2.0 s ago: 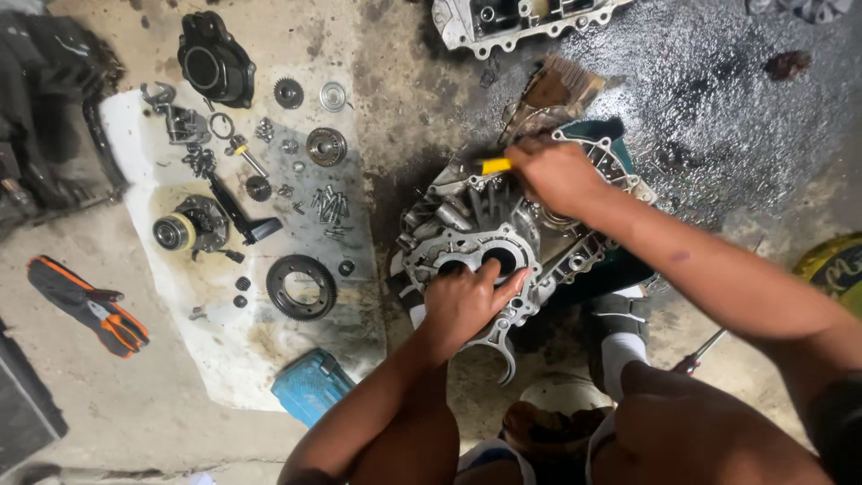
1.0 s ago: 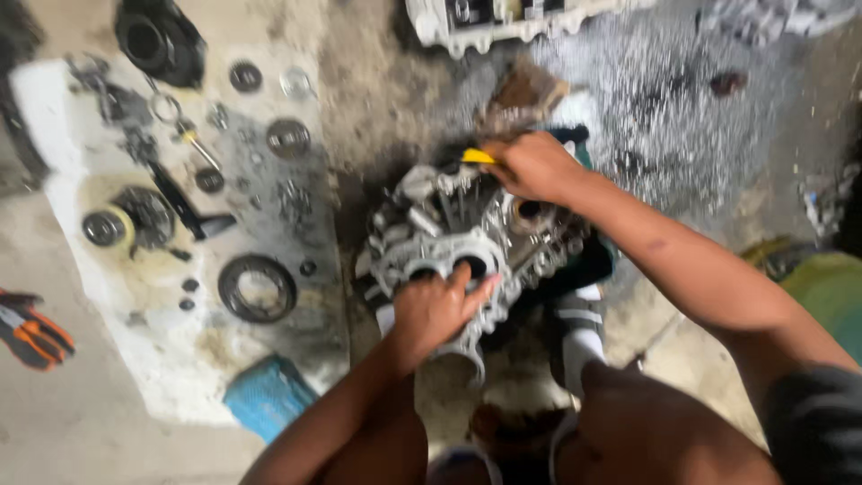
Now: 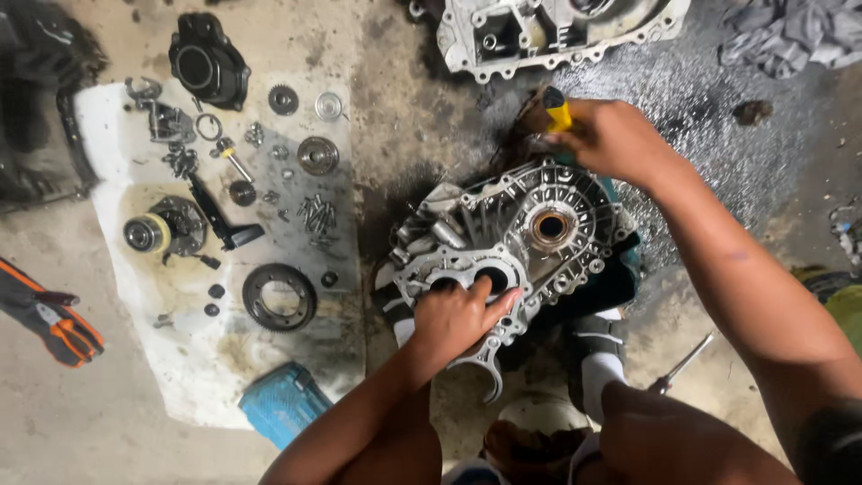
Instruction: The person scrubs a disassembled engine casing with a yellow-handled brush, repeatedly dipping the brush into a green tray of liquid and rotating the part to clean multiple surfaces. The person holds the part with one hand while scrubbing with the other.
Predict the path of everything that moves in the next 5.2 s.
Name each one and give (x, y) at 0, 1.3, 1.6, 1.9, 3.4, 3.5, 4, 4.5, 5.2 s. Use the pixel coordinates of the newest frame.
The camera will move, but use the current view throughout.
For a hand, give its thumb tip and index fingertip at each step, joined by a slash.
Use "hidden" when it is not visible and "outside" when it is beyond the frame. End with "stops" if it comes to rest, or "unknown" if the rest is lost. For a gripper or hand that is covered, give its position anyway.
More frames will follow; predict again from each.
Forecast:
silver ribbed engine casing: (505, 253) (512, 242) (520, 244) (526, 235) (454, 266) (461, 261) (472, 225) (505, 240) (536, 275)
yellow-handled brush: (558, 116) (458, 173) (455, 174) (549, 112) (771, 310) (770, 308) (764, 290) outside (790, 298)
left hand: (518, 299)/(474, 308) (528, 292)/(483, 300) (530, 291)/(488, 298) (532, 285)/(492, 285) (537, 262)/(497, 248) (540, 259)/(501, 245) (561, 236)/(530, 230) (592, 249)/(585, 246) (627, 306)/(626, 280)
right hand: (560, 143)/(558, 126) (464, 191)/(464, 180) (464, 185)/(460, 163) (554, 141)/(572, 137) (756, 321)/(763, 324) (756, 319)/(761, 320) (751, 300)/(751, 294) outside (759, 295)/(759, 260)

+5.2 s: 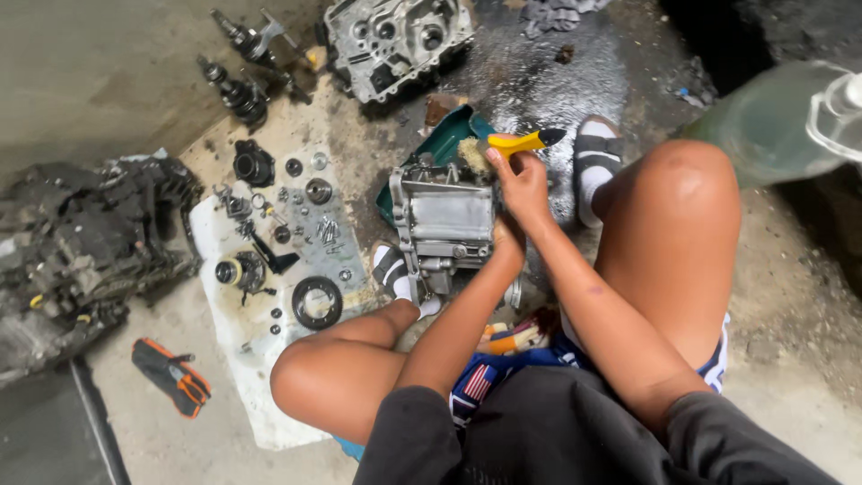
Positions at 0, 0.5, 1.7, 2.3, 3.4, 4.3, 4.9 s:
silver ribbed engine casing: (447, 226) (440, 215) (408, 218) (391, 267) (396, 268) (390, 273) (395, 269)
yellow-handled brush: (512, 143) (449, 163) (554, 134) (496, 189) (490, 220) (454, 242) (457, 233)
left hand: (519, 226)/(517, 211) (518, 229)/(518, 220) (420, 243)/(398, 233) (397, 267)/(383, 264) (428, 254)/(408, 264) (431, 258)/(407, 280) (437, 253)/(418, 274)
right hand: (483, 145)/(486, 131) (458, 169)/(434, 143) (536, 139)/(536, 134) (486, 186)/(494, 181) (474, 220)/(477, 209) (447, 248)/(439, 232) (448, 241)/(444, 235)

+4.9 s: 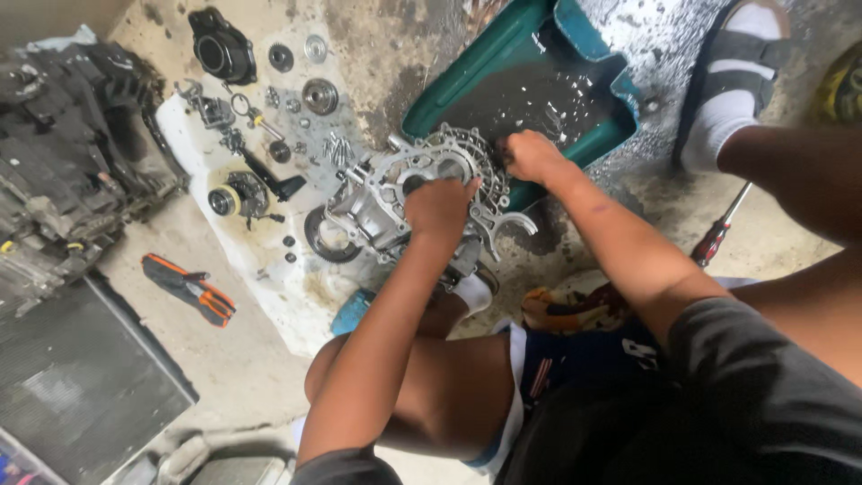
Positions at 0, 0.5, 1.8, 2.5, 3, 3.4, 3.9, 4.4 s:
silver ribbed engine casing: (424, 199) (425, 203) (427, 204) (426, 207) (426, 201) (421, 200) (427, 201) (472, 195)
yellow-handled brush: (504, 148) (498, 161) (509, 151) (509, 152) (543, 118) (515, 149) (559, 147) (597, 142)
left hand: (480, 182)/(452, 205) (479, 181)/(454, 205) (480, 189)/(452, 209) (480, 193)/(450, 216) (478, 190)/(449, 210) (471, 189)/(440, 210) (445, 189)/(416, 201) (421, 173)/(418, 174)
right hand: (492, 160)/(486, 149) (483, 176)/(484, 172) (491, 170)/(496, 161) (487, 169)/(504, 163) (543, 125)/(537, 83) (491, 146)/(496, 138) (541, 132)/(550, 119) (564, 113)/(541, 125)

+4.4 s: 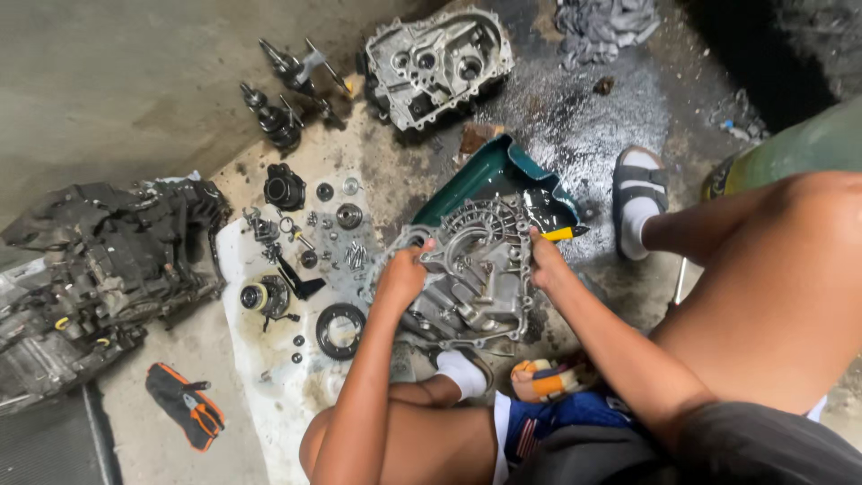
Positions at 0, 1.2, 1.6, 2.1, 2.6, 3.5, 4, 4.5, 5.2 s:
silver ribbed engine casing: (465, 273) (488, 276) (477, 281) (472, 267) (456, 267) (460, 259) (462, 263) (462, 267) (467, 250)
yellow-handled brush: (555, 234) (505, 158) (489, 163) (424, 210) (415, 182) (526, 225) (501, 186) (492, 188) (522, 242)
left hand: (425, 249)/(423, 256) (463, 266)/(478, 262) (454, 269)/(463, 272) (431, 278)/(446, 279) (399, 283)/(414, 285) (410, 273)/(421, 278) (415, 275)/(427, 278) (416, 278)/(428, 280) (421, 262)/(424, 273)
right hand: (528, 215)/(513, 225) (487, 154)/(498, 154) (481, 162)/(492, 156) (420, 218)/(421, 208) (410, 181)/(411, 193) (526, 233)/(524, 202) (482, 190)/(485, 187) (483, 193)/(481, 185) (515, 250)/(521, 244)

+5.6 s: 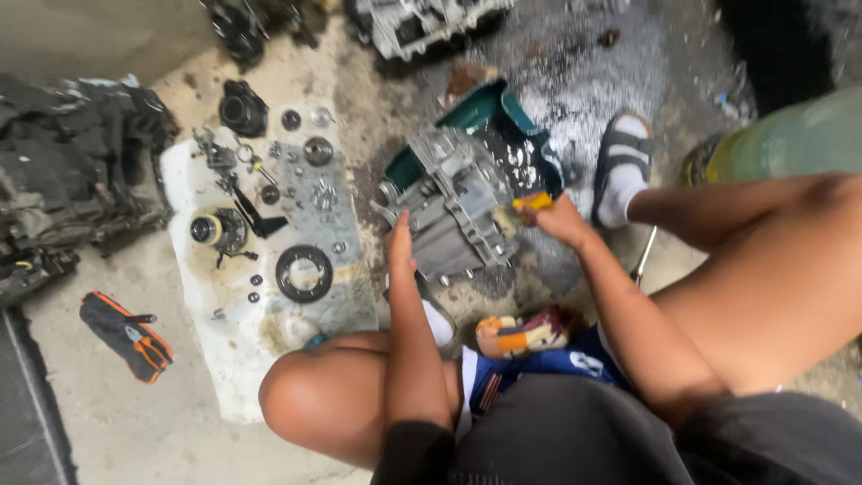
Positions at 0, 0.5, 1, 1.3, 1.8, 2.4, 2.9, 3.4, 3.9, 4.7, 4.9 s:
silver ribbed engine casing: (451, 205) (473, 175) (477, 173) (482, 173) (464, 173) (456, 161) (456, 157) (453, 161) (454, 155) (445, 166) (442, 169)
yellow-handled brush: (531, 203) (536, 171) (534, 156) (554, 162) (546, 157) (532, 168) (539, 165) (526, 184) (536, 169) (541, 139) (527, 169)
left hand: (406, 202)/(405, 214) (446, 160)/(440, 161) (458, 160)/(440, 165) (451, 148)/(427, 147) (423, 140)/(409, 145) (411, 116)/(399, 128) (413, 109)/(400, 123) (407, 111)/(395, 125) (403, 110)/(396, 124) (405, 119)/(393, 128) (406, 121)/(394, 131)
right hand: (511, 205)/(512, 198) (518, 154)/(527, 136) (518, 134)/(524, 123) (521, 138)/(522, 139) (513, 150)/(517, 150) (507, 180)/(505, 168) (510, 178)/(501, 167) (506, 186)/(490, 177) (520, 174)/(496, 165) (522, 158)/(501, 149) (509, 171)/(490, 169)

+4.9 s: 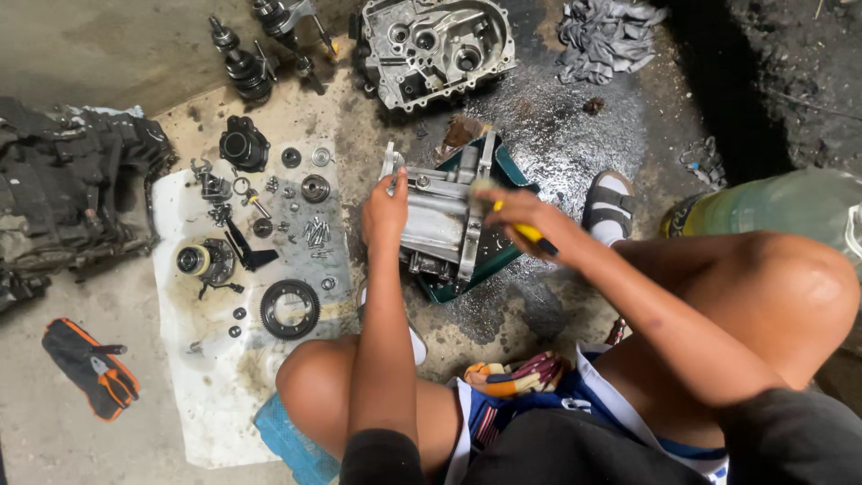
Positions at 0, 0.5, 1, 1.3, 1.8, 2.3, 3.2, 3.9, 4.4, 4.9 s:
silver ribbed engine casing: (436, 216) (434, 213) (453, 212) (451, 210) (446, 215) stops
yellow-handled brush: (519, 224) (513, 245) (531, 226) (523, 237) (511, 251) (517, 250) (512, 252) (518, 256) (514, 258) (530, 230)
left hand: (404, 170)/(392, 177) (402, 169)/(390, 176) (422, 162)/(406, 170) (418, 163)/(400, 171) (416, 170)/(397, 176) (421, 174)/(402, 175) (417, 170)/(398, 175) (424, 172)/(403, 175) (425, 170)/(401, 176) (423, 179)/(402, 180)
right hand: (502, 224)/(484, 221) (508, 237)/(473, 222) (519, 240)/(487, 216) (521, 247)/(481, 228) (499, 253)/(472, 228) (497, 260)/(472, 238) (499, 260)/(473, 241) (504, 263)/(475, 242) (506, 261)/(479, 236) (511, 233)/(493, 211)

